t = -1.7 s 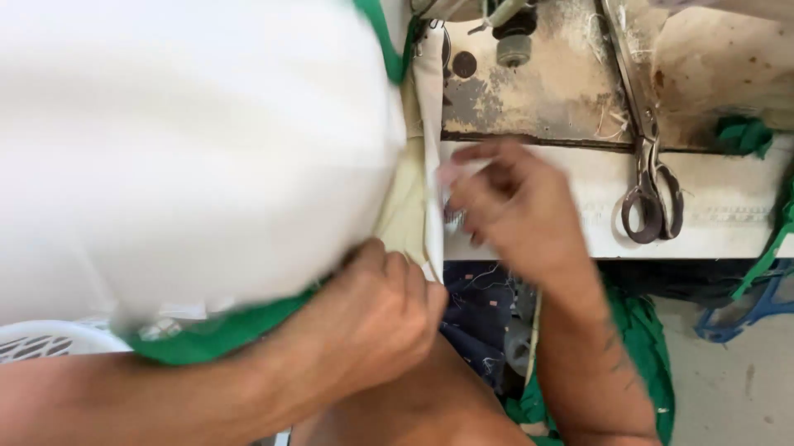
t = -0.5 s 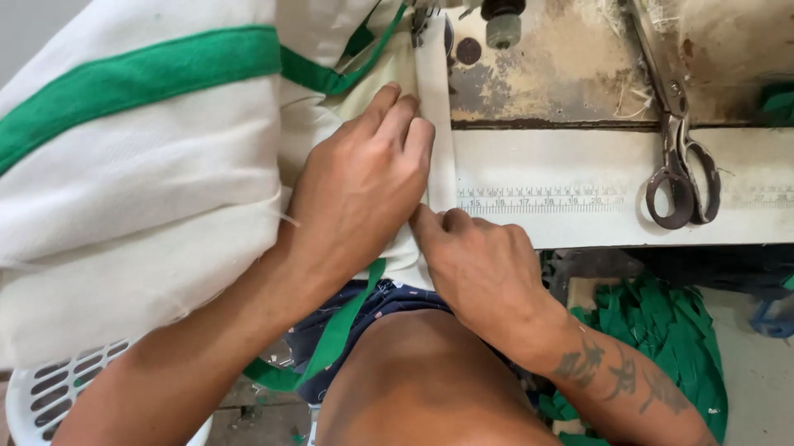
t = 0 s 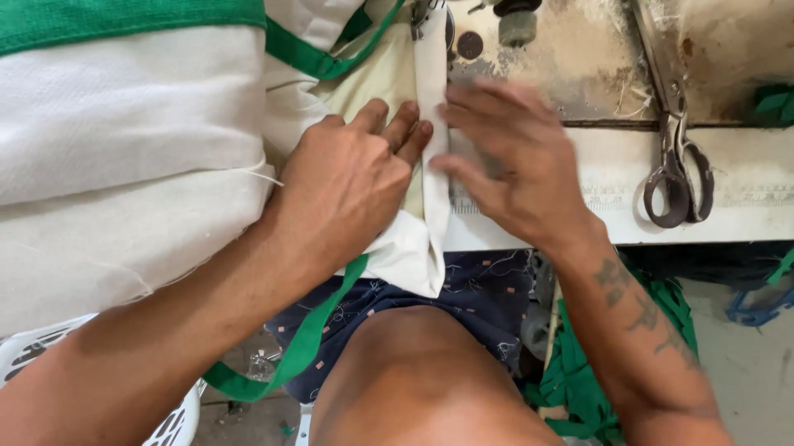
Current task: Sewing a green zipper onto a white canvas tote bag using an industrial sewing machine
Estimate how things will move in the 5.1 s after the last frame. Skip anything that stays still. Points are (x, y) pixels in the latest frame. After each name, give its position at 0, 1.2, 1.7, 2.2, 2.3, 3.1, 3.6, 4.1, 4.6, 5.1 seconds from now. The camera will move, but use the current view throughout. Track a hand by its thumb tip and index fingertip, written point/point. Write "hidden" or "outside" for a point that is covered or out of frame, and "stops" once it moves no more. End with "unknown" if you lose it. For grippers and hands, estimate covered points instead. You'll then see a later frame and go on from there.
white canvas tote bag with green straps and zipper: (217, 142) (238, 80) (292, 62) (188, 102) (195, 114) (222, 210) (285, 190) (316, 248) (301, 240) (293, 237)
left hand: (399, 163)/(428, 121) (382, 103)/(414, 69) (232, 59)/outside (205, 273)/(228, 233) (276, 328)/(317, 265) (357, 398)/(351, 401) (316, 324)/(375, 237) (311, 333)/(340, 348) (388, 344)/(371, 323) (406, 334)/(349, 265)
right hand: (438, 159)/(449, 117) (426, 114)/(428, 48) (452, 178)/(467, 151) (401, 227)/(435, 159) (399, 240)/(442, 176) (652, 174)/(642, 163) (499, 314)/(507, 295) (469, 321)/(474, 304) outside/(403, 420) (414, 329)/(410, 333)

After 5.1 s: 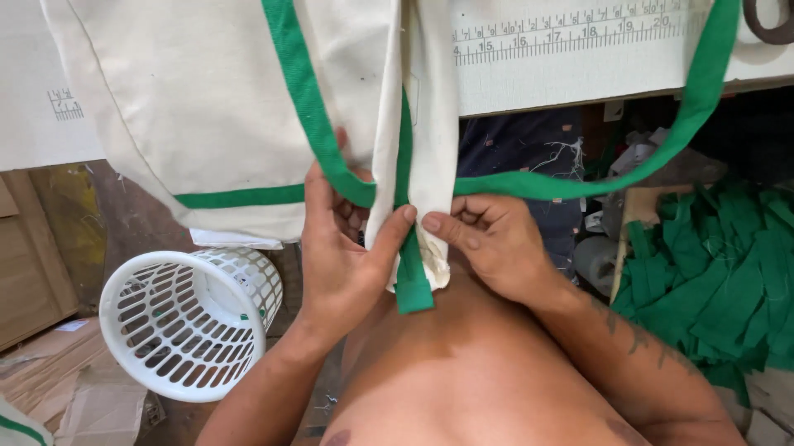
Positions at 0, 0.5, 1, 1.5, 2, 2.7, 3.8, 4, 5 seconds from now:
white canvas tote bag with green straps and zipper: (273, 105) (287, 109) (282, 101) (289, 96) (288, 91) (292, 72) (305, 55) (301, 41) (275, 81)
left hand: (408, 209)/(338, 135) (384, 208)/(382, 223) (392, 198)/(391, 214) (399, 198)/(381, 235) (400, 203)/(385, 234) (390, 228)/(347, 234) outside outside (418, 55)/outside
right hand: (429, 219)/(427, 226) (450, 206)/(440, 203) (437, 215)/(427, 193) (466, 232)/(488, 216) (434, 213)/(428, 201) (432, 174)/(445, 176) (426, 183)/(451, 186) (436, 179)/(441, 189) (437, 226)/(432, 212)

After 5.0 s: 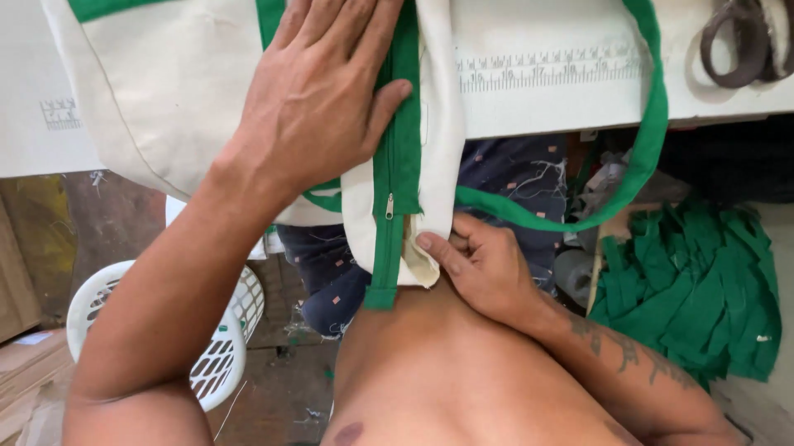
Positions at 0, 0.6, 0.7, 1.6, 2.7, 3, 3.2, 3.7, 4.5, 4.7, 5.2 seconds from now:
white canvas tote bag with green straps and zipper: (273, 99) (263, 107) (264, 99) (256, 30) (260, 32) (250, 37) (251, 44) (255, 42) (258, 79) (248, 67) (251, 36)
left hand: (411, 81)/outside (398, 40)/outside (400, 44)/outside (365, 23)/outside (391, 53)/outside (398, 93)/outside (406, 93)/outside (421, 80)/outside (402, 78)/(401, 4) (393, 72)/(395, 4) (411, 61)/outside
right hand: (425, 239)/(420, 226) (446, 253)/(459, 283) (444, 251)/(426, 263) (453, 44)/(487, 77) outside/(481, 40) outside/(467, 21) outside/(467, 24) (412, 125)/(468, 73) (436, 232)/(457, 234) (426, 245)/(436, 226) (418, 26)/outside

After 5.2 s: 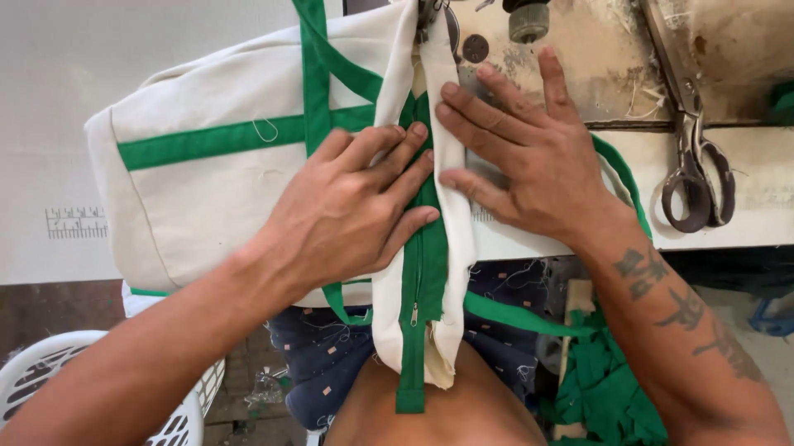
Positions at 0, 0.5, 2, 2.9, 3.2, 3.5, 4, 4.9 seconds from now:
white canvas tote bag with green straps and zipper: (292, 180) (278, 164) (299, 191) (300, 187) (302, 200) (305, 194) (293, 183) (274, 206)
left hand: (439, 213)/(428, 152) (410, 162)/(398, 126) (388, 138)/(390, 146) (361, 256)/(373, 262) (319, 348)/(372, 336) (429, 206)/(426, 196) (413, 200)/(427, 163) (407, 208)/(422, 162)
right hand: (439, 173)/(434, 108) (416, 186)/(423, 104) (422, 181)/(418, 121) (420, 199)/(422, 117) (402, 237)/(420, 112) (411, 226)/(421, 115) (466, 333)/(484, 330) (453, 322)/(497, 330)

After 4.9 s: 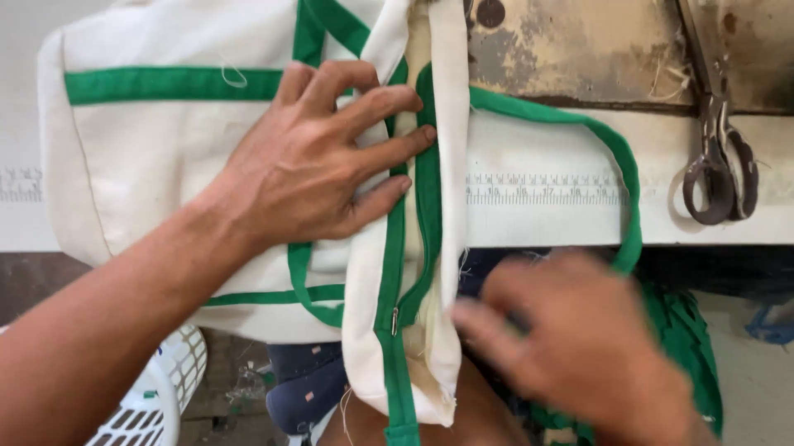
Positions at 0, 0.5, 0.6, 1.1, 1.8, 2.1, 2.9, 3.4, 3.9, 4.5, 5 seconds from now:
white canvas tote bag with green straps and zipper: (261, 173) (266, 149) (266, 139) (271, 134) (266, 119) (264, 129) (259, 124) (259, 126) (266, 147) (262, 133) (260, 121)
left hand: (410, 184)/(429, 133) (441, 158)/(431, 91) (432, 165)/(424, 98) (435, 169)/(427, 99) (428, 114)/(422, 66) (403, 127)/(427, 67) (396, 111)/(419, 37) (406, 175)/(404, 138) (425, 163)/(431, 119) (417, 163)/(437, 77) (421, 159)/(437, 79)
right hand: (454, 314)/(501, 325) (436, 183)/(446, 85) (435, 182)/(446, 82) (431, 185)/(433, 80) (432, 184)/(435, 65) (433, 185)/(436, 65) (431, 163)/(433, 36) (434, 323)/(475, 309) (451, 321)/(476, 352) (436, 322)/(454, 338) (440, 162)/(450, 58)

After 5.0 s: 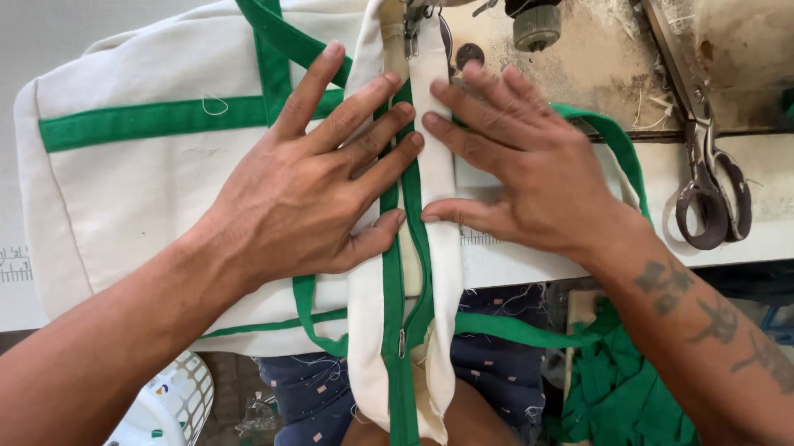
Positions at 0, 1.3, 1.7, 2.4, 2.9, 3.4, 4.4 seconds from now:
white canvas tote bag with green straps and zipper: (248, 192) (246, 196) (244, 205) (259, 236) (261, 252) (272, 226) (282, 265)
left hand: (410, 215)/(420, 136) (389, 185)/(412, 98) (385, 183)/(416, 94) (447, 354)/(429, 281) (396, 281)/(412, 258) (402, 287)/(422, 260) (409, 322)/(421, 302)
right hand: (429, 211)/(431, 117) (783, 112)/outside (543, 312)/(548, 315) (440, 347)/(445, 360) (446, 349)/(468, 378) (605, 175)/(608, 177) (453, 359)/(481, 392)

